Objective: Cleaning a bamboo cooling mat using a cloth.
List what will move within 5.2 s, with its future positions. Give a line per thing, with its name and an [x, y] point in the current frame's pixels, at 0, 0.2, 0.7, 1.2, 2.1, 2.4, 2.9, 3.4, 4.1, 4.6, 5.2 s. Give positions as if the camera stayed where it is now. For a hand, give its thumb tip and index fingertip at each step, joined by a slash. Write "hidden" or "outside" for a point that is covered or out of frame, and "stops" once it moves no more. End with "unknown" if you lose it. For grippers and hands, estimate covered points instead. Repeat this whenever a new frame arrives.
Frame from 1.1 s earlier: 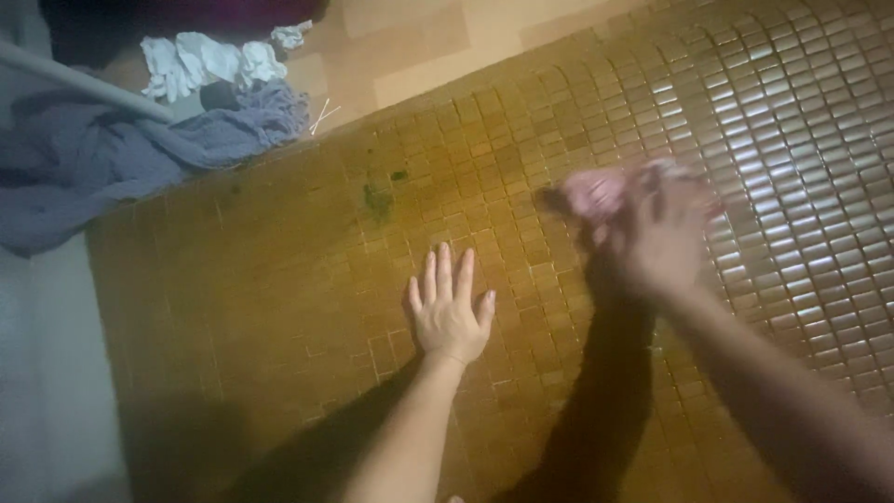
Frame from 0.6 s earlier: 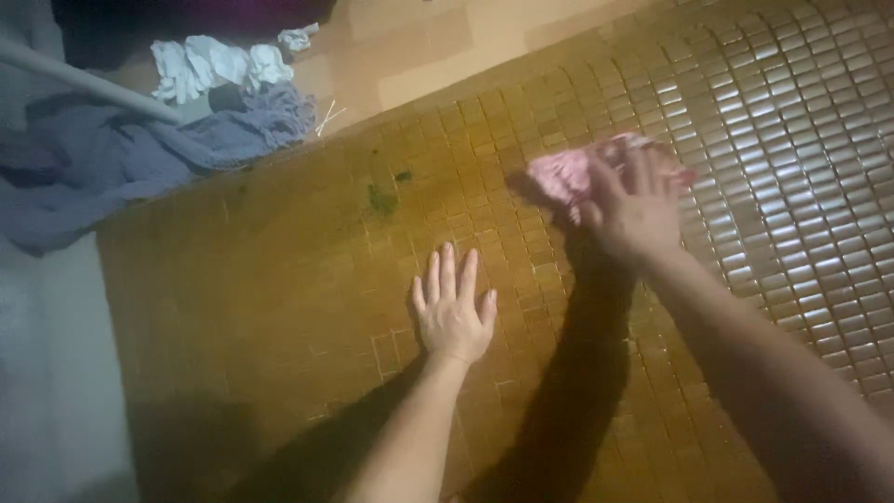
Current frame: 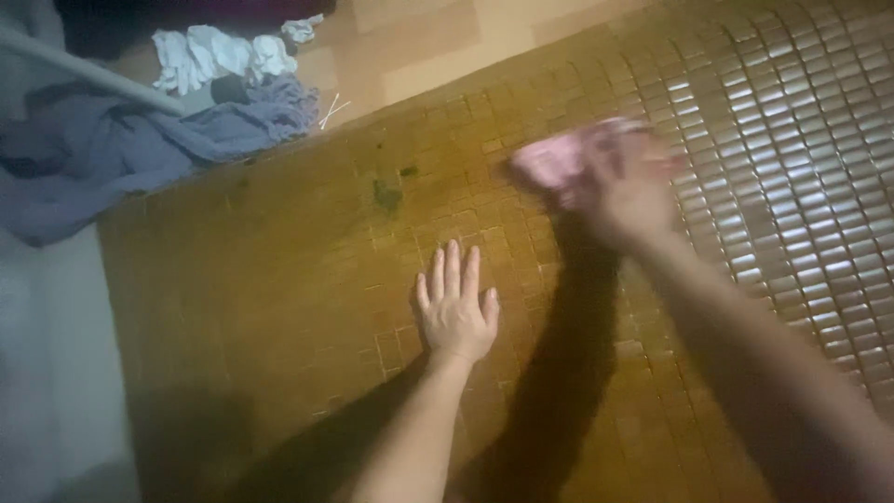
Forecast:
pink and red patterned cloth: [590, 158] [580, 164] [606, 154] [548, 270] [797, 274] [653, 344] [704, 249] [668, 239] [617, 222] [541, 276] [617, 244]
left hand: [490, 290]/[470, 245] [489, 292]/[468, 247] [493, 291]/[463, 245] [491, 299]/[457, 245] [486, 285]/[455, 245] [499, 296]/[469, 253] [509, 306]/[485, 262] [509, 308]/[485, 264] [511, 307]/[487, 262] [508, 308]/[484, 262] [572, 319]/[547, 265]
right hand: [574, 197]/[572, 147] [565, 202]/[571, 151] [574, 198]/[582, 144] [557, 308]/[547, 261] [747, 304]/[771, 252] [651, 374]/[649, 325] [684, 282]/[697, 233] [648, 274]/[654, 232] [612, 261]/[609, 218] [544, 306]/[536, 263] [612, 282]/[630, 227]

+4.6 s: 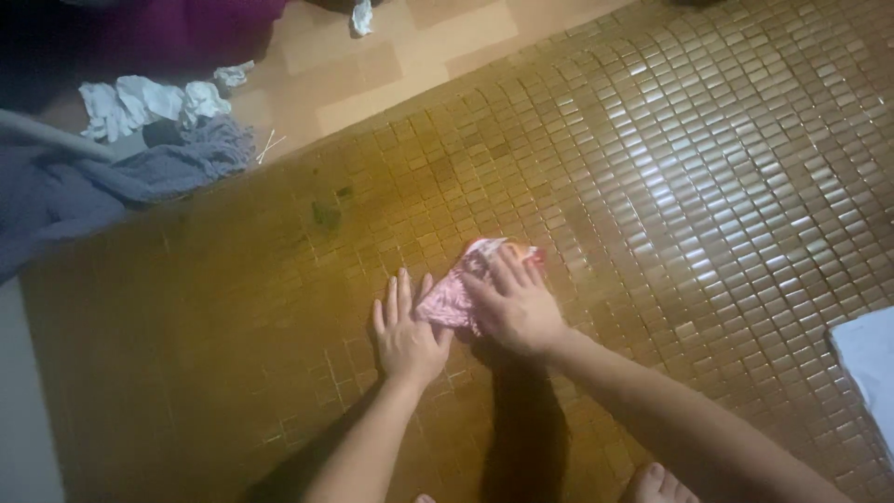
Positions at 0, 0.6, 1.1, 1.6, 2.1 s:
pink and red patterned cloth: [476, 282] [540, 247] [553, 277] [563, 272] [537, 168]
left hand: [450, 316]/[424, 274] [507, 319]/[479, 270] [534, 316]/[557, 281] [564, 333]/[566, 273] [524, 225]/[536, 169]
right hand: [483, 311]/[470, 270] [540, 282]/[549, 231] [573, 345]/[570, 291] [640, 304]/[629, 265] [737, 224]/[738, 187]

